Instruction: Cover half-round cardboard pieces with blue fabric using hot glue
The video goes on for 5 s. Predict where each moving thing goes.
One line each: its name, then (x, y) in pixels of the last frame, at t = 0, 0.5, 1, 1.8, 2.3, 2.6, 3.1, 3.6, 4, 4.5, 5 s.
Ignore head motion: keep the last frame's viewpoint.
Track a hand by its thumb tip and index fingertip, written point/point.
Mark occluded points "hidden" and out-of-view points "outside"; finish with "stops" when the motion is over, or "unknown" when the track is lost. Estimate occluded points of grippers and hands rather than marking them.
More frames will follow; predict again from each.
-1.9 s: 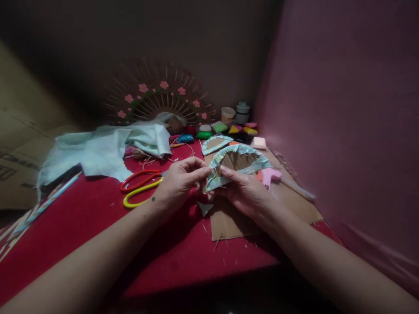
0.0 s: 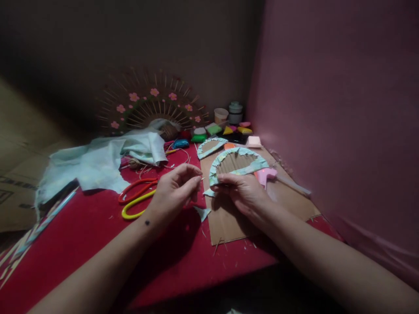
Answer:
left hand: (204, 180)/(201, 178) (218, 187)/(209, 191) (201, 166)/(201, 185) (207, 187)/(207, 188) (205, 190)/(204, 193) (209, 192)/(208, 194) (212, 199)/(222, 186) (216, 184)/(207, 185) (216, 187)/(206, 188) (210, 184)/(205, 189) (213, 185)/(206, 194)
right hand: (218, 177)/(224, 177) (215, 182)/(219, 184) (215, 182)/(217, 182) (214, 179)/(218, 180) (211, 185)/(214, 186) (215, 184)/(218, 185) (220, 179)/(225, 177) (217, 179)/(220, 179) (215, 182)/(217, 185) (214, 185)/(215, 187) (208, 189)/(210, 189)

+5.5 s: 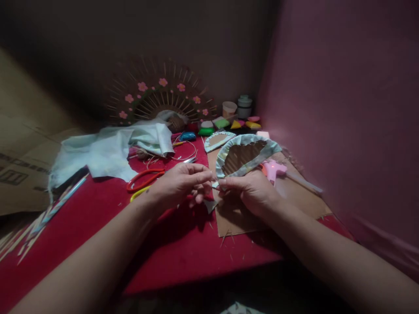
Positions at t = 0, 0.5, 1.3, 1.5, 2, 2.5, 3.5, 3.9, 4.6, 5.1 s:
larger half-round cardboard piece covered in blue fabric: (244, 155) (237, 158) (233, 158) (233, 159) (230, 162) (224, 167) (224, 165) (223, 166) (231, 185) (233, 185)
left hand: (216, 176)/(215, 182) (222, 179)/(215, 184) (218, 178)/(214, 177) (218, 177)/(213, 175) (210, 168)/(207, 163) (210, 178)/(210, 181) (221, 180)/(218, 179) (221, 178)/(219, 177) (222, 173)/(216, 184) (209, 164)/(211, 164)
right hand: (215, 182)/(220, 180) (213, 187)/(213, 182) (214, 185)/(215, 186) (211, 187)/(211, 188) (213, 184)/(219, 186) (211, 192)/(214, 189) (214, 190)/(214, 187) (208, 189)/(209, 186) (222, 167)/(228, 163) (226, 167)/(232, 164)

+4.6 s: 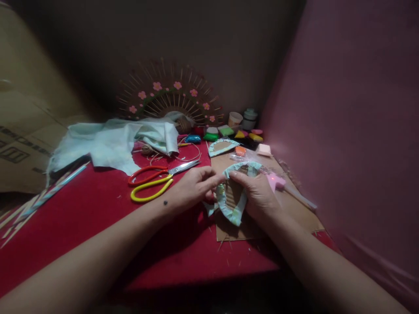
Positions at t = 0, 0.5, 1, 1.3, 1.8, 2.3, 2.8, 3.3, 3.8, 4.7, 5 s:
larger half-round cardboard piece covered in blue fabric: (235, 190) (236, 190) (236, 192) (236, 192) (235, 192) (235, 193) (235, 193) (235, 193) (237, 192) (273, 193) (271, 191)
left hand: (228, 177)/(220, 187) (216, 167)/(217, 168) (215, 172)/(215, 171) (217, 170)/(208, 175) (218, 165)/(211, 175) (217, 170)/(209, 177) (217, 173)/(221, 175) (213, 158)/(206, 173) (210, 161)/(208, 170) (217, 174)/(217, 168) (216, 171)/(215, 169)
right hand: (229, 171)/(233, 169) (232, 173)/(237, 170) (231, 176)/(238, 171) (232, 176)/(237, 169) (231, 176)/(238, 171) (231, 177)/(237, 171) (231, 177)/(236, 172) (233, 176)/(237, 170) (235, 177)/(238, 170) (270, 171)/(260, 178) (269, 168)/(259, 174)

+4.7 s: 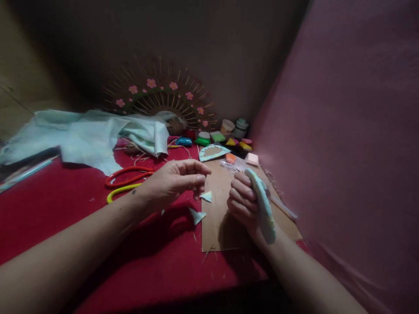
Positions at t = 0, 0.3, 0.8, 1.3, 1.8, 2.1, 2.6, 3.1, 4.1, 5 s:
larger half-round cardboard piece covered in blue fabric: (262, 203) (259, 201) (254, 197) (240, 192) (232, 182) (231, 182) (230, 179) (234, 178) (222, 185) (222, 191)
left hand: (208, 181)/(209, 175) (208, 178)/(207, 176) (206, 177)/(206, 174) (210, 195)/(210, 190) (220, 206)/(219, 207) (215, 208)/(215, 207) (207, 203)/(212, 201) (214, 202)/(214, 202) (209, 180)/(199, 186) (219, 186)/(217, 185)
right hand: (261, 182)/(250, 188) (260, 179)/(249, 183) (249, 175)/(247, 180) (237, 170)/(238, 173) (237, 168)/(238, 165) (236, 169)/(239, 167) (222, 179)/(222, 175) (225, 177)/(227, 179) (217, 184)/(215, 187) (215, 190)/(213, 189)

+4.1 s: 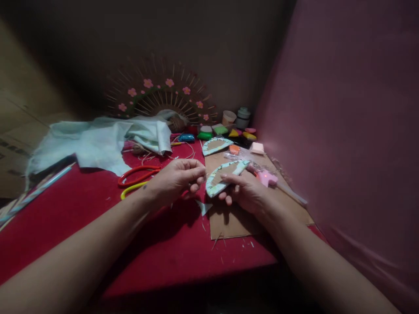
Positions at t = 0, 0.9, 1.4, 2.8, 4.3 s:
left hand: (210, 171)/(201, 179) (221, 176)/(220, 176) (224, 180)/(228, 183) (224, 179)/(229, 185) (224, 183)/(236, 172)
right hand: (219, 175)/(218, 178) (216, 180)/(214, 180) (219, 178)/(217, 184) (219, 184)/(223, 186) (221, 190)/(221, 194)

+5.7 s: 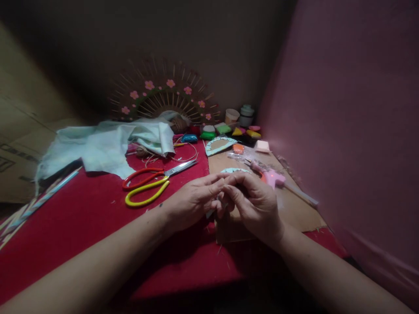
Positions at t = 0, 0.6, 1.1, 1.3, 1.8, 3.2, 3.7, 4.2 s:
left hand: (228, 183)/(237, 178) (221, 178)/(211, 157) (226, 181)/(225, 166) (219, 173)/(218, 163) (223, 187)/(227, 175) (214, 169)/(213, 180) unknown
right hand: (225, 190)/(225, 191) (220, 187)/(224, 192) (224, 188)/(222, 194) (234, 181)/(240, 187) (222, 182)/(223, 184) (222, 181)/(217, 181) (241, 162)/(239, 162) (256, 153)/(258, 157)

